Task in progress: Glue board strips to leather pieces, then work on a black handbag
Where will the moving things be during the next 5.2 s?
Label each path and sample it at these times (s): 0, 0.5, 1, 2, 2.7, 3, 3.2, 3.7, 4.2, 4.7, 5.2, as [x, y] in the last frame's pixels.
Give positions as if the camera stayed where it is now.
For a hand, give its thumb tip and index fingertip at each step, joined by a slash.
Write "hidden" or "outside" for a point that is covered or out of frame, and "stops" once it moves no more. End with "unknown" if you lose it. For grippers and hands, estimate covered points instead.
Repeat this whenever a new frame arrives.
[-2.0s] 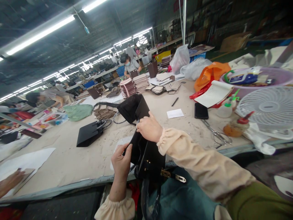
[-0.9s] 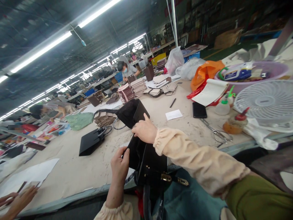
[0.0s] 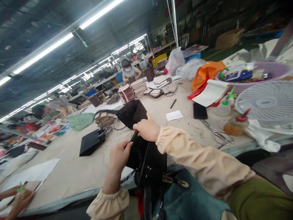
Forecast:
left hand: [132, 142]/[132, 144] [132, 142]/[133, 144] [133, 143]/[134, 145] [135, 135]/[135, 139] stops
right hand: [139, 133]/[137, 131] [139, 131]/[140, 131] [138, 129]/[137, 128] [142, 125]/[140, 125] [142, 126]/[143, 126] stops

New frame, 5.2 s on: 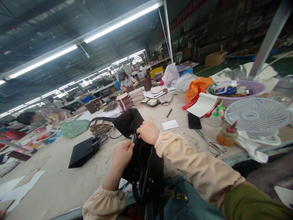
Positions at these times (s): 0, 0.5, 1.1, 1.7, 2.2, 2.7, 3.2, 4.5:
black handbag with gold clasp: [144, 166] [144, 165] [145, 166] [146, 166] [142, 175] [140, 179] [142, 180] [138, 174]
left hand: [133, 144]/[132, 151] [133, 145]/[132, 151] [139, 138]/[136, 143] [139, 136]/[136, 140] unknown
right hand: [139, 136]/[140, 135] [138, 136]/[140, 135] [138, 135]/[136, 128] outside outside/[146, 219] [173, 168]/[167, 167] [163, 159]/[158, 152] [150, 155]/[147, 148]

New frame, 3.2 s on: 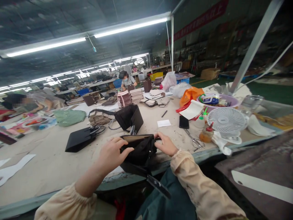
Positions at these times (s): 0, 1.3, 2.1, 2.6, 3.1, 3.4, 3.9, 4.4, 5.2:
black handbag with gold clasp: [139, 155] [136, 153] [136, 152] [136, 151] [134, 154] [133, 155] [133, 156] [135, 155] [136, 152]
left hand: [132, 149]/[127, 148] [136, 138]/[134, 142] [136, 138]/[135, 142] [137, 137]/[134, 141] [135, 137]/[134, 141] [133, 138]/[131, 142] [131, 138]/[129, 143] [131, 137]/[129, 141] [131, 136]/[129, 140]
right hand: [157, 143]/[153, 138] [146, 139]/[145, 134] [145, 136]/[146, 136] [145, 135]/[146, 136] [145, 135]/[147, 138] [145, 135]/[148, 139] [145, 135]/[149, 139] [145, 134]/[147, 137] [142, 133]/[142, 133]

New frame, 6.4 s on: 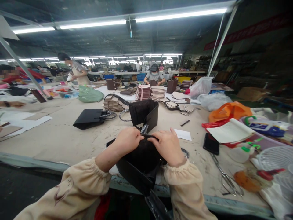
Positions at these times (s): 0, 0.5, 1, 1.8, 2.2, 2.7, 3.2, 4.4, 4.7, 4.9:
black handbag with gold clasp: [141, 163] [139, 160] [139, 160] [139, 161] [139, 160] [139, 160] [139, 162] [135, 162] [146, 168] [154, 172]
left hand: [142, 136]/[138, 141] [138, 135]/[132, 139] [139, 133]/[132, 137] [138, 133]/[131, 137] [132, 136]/[127, 139] [132, 132]/[126, 137] [132, 131]/[126, 136] [126, 141]/[125, 141] [132, 139]/[132, 140] [144, 143]/[146, 138]
right hand: [150, 139]/[152, 139] [150, 137]/[154, 141] [150, 136]/[154, 141] [143, 136]/[145, 136] [144, 134]/[146, 138] [144, 135]/[146, 138] [142, 136]/[144, 138] [138, 134]/[142, 137] [147, 140]/[152, 141] [159, 143]/[165, 146]

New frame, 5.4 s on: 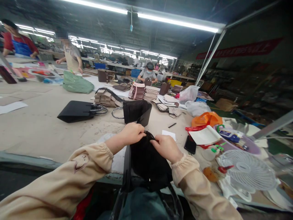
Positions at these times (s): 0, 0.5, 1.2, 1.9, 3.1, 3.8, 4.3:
left hand: [146, 134]/[141, 136] [145, 133]/[141, 134] [143, 132]/[140, 134] [130, 136]/[137, 131] [142, 132]/[141, 132] [143, 130]/[140, 132] [142, 130]/[139, 132]
right hand: [152, 140]/[156, 145] [148, 135]/[152, 140] [148, 133]/[151, 138] [149, 133]/[150, 136] [152, 132]/[152, 135] [150, 132]/[151, 135] [147, 131]/[146, 131]

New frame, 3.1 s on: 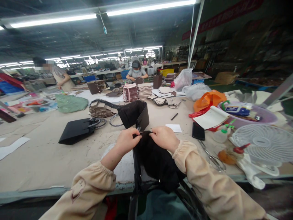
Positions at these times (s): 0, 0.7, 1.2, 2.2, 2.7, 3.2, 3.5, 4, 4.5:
black handbag with gold clasp: [157, 163] [157, 162] [156, 163] [152, 163] [151, 164] [151, 164] [150, 164] stops
left hand: [141, 136]/[140, 136] [141, 134]/[139, 136] [140, 134]/[139, 136] [131, 140]/[131, 131] [131, 137]/[127, 141] [131, 136]/[127, 142] [132, 136]/[129, 142] [133, 137]/[130, 143] [132, 138]/[131, 143]
right hand: [151, 133]/[153, 136] [149, 134]/[152, 136] [146, 134]/[145, 134] [146, 133]/[147, 134] [145, 133]/[146, 134] [145, 133]/[147, 134] [145, 133]/[146, 135] [136, 136]/[136, 134] [133, 133]/[135, 133]

